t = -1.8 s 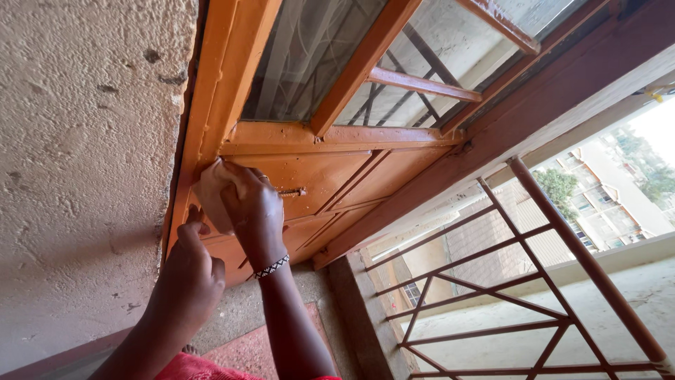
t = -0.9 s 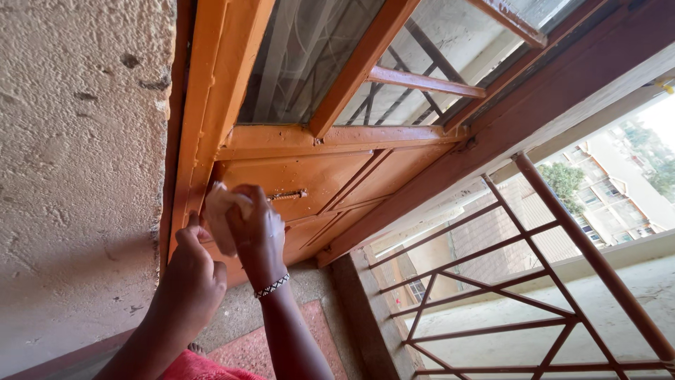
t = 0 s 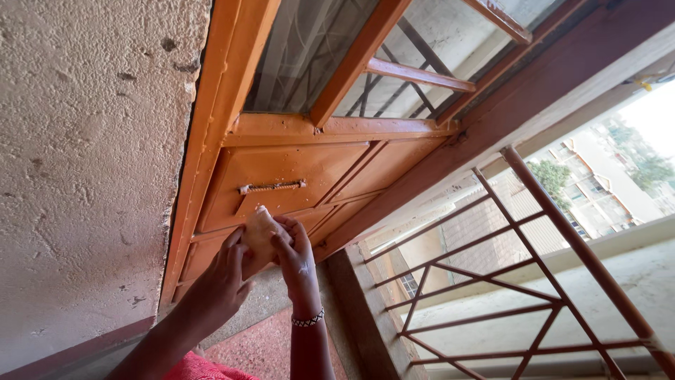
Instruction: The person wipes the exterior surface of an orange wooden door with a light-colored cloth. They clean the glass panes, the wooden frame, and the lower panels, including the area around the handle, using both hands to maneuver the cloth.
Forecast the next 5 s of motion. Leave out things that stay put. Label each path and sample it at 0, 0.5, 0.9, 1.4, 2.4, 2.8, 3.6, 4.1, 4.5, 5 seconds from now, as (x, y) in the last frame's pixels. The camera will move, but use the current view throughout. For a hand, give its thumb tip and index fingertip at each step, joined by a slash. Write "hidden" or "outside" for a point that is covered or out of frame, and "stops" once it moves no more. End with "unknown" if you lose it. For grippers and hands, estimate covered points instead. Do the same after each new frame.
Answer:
light pink cloth: (259, 236) (256, 286) (253, 297) (310, 264) (331, 235) (330, 257) (335, 245) (330, 231) (298, 224) (330, 172)
left hand: (252, 281)/(245, 247) (223, 313)/(228, 300) (214, 302)/(218, 286) (285, 245)/(284, 238) (335, 254)/(322, 231) (303, 243)/(298, 230) (314, 232)/(298, 217) (327, 226)/(321, 219) (302, 208)/(297, 199) (298, 193)/(308, 166)
right hand: (273, 234)/(275, 220) (257, 310)/(266, 271) (281, 289)/(274, 282) (347, 260)/(343, 255) (336, 238)/(329, 238) (357, 236)/(346, 236) (361, 225)/(349, 227) (350, 213)/(344, 209) (303, 223)/(297, 217) (335, 177)/(331, 172)

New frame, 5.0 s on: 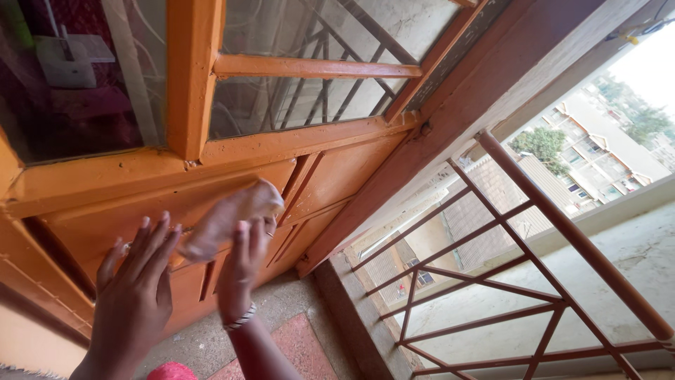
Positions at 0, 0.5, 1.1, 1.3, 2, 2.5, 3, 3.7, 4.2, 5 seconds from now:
light pink cloth: (232, 217) (207, 200) (274, 196) (264, 226) (261, 212) (270, 225) (277, 231) (271, 235) (269, 243) (274, 220)
left hand: (167, 266)/(172, 228) (134, 262)/(126, 221) (148, 263)/(132, 219) (148, 265)/(133, 219) (177, 251)/(147, 211) (163, 270)/(139, 229) (172, 268)/(142, 232) (247, 272)/(255, 242) (245, 283)/(254, 269) (251, 279)/(256, 271)
right hand: (238, 224)/(237, 215) (195, 205)/(245, 183) (263, 200)/(292, 189) (257, 226)/(272, 223) (271, 205)/(291, 206) (250, 233)/(277, 225) (272, 229)/(280, 223) (263, 237)/(276, 227) (265, 247)/(270, 235) (277, 222)/(279, 208)

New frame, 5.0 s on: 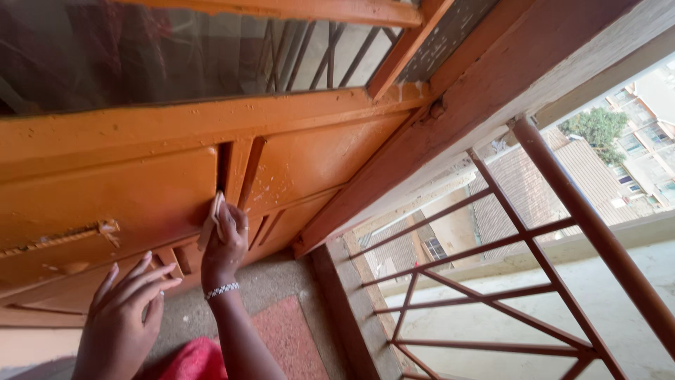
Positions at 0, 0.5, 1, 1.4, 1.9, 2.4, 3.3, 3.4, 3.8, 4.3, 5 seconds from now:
light pink cloth: (213, 217) (212, 227) (203, 217) (213, 193) (220, 193) (221, 189) (213, 233) (215, 232) (176, 269) (49, 323) outside
left hand: (161, 298)/(172, 287) (161, 299)/(170, 288) (163, 296)/(166, 288) (158, 299)/(163, 286) (153, 298)/(158, 286) (141, 302)/(145, 289) (163, 302)/(168, 289) (162, 306)/(168, 294) (130, 304)/(132, 285) (23, 376)/outside outside
right hand: (218, 221)/(222, 203) (219, 217)/(222, 208) (207, 180)/(213, 176) (223, 171)/(231, 175) (220, 169)/(237, 180) (227, 159)/(242, 178) (215, 225)/(225, 230) (218, 227)/(225, 227) (189, 248)/(205, 244) (96, 306)/(104, 283) (2, 374)/outside

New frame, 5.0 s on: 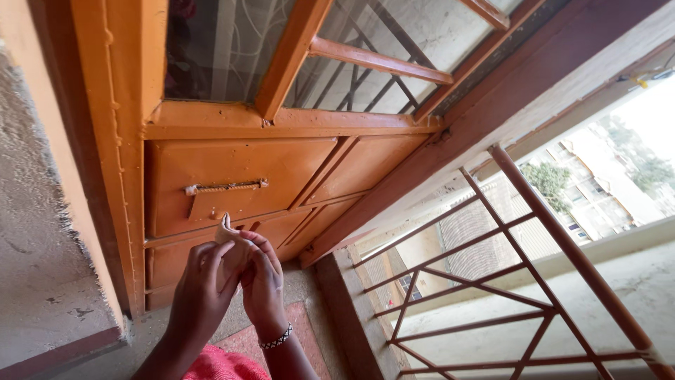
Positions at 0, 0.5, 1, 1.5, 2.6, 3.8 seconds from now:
light pink cloth: (231, 247) (219, 263) (221, 262) (213, 262) (242, 190) (231, 193)
left hand: (239, 271)/(227, 242) (218, 265)/(216, 256) (185, 247)/(184, 241) (168, 236)/(172, 236) (214, 195)/(214, 180) (197, 204)/(202, 198)
right hand: (258, 246)/(245, 234) (226, 258)/(225, 241) (269, 255)/(270, 244) (248, 269)/(246, 261) (271, 182)/(283, 179) (256, 192)/(255, 183)

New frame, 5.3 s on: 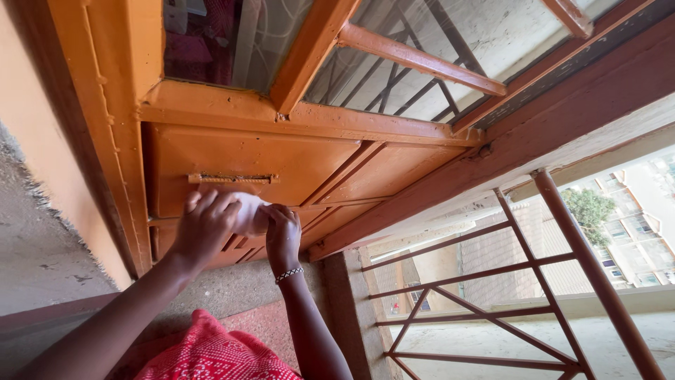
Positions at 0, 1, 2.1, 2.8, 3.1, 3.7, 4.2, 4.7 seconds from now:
light pink cloth: (247, 213) (246, 206) (234, 233) (226, 237) (216, 243) (265, 207) (222, 176) (272, 189)
left hand: (229, 214)/(236, 200) (217, 207)/(224, 200) (225, 229)/(225, 225) (207, 226)/(208, 221) (206, 230)/(209, 227) (197, 225)/(194, 208) (158, 237)/(163, 228) (181, 241)/(185, 233)
right hand: (270, 215)/(264, 207) (276, 213)/(268, 202) (252, 231)/(244, 223) (256, 244)/(232, 226) (227, 255)/(243, 239) (271, 205)/(284, 200) (211, 189)/(207, 178) (263, 199)/(253, 179)

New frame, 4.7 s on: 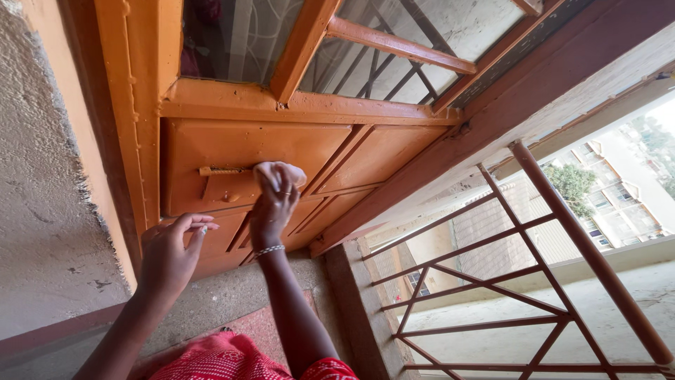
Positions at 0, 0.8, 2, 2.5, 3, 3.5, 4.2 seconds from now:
light pink cloth: (278, 175) (281, 218) (277, 177) (216, 180) (256, 179) (258, 174) (260, 174)
small orange hinged door flap: (231, 187) (231, 187) (245, 199) (228, 202) (237, 197) stops
left hand: (204, 228)/(206, 220) (225, 220)/(197, 194) (234, 239)/(251, 228) (241, 231)/(247, 227) (232, 235)/(248, 227) stops
right hand: (271, 186)/(260, 168) (286, 222)/(298, 205) (275, 181)/(260, 167) (220, 199)/(206, 175) (267, 187)/(256, 167) (266, 178)/(256, 165) (270, 180)/(256, 167)

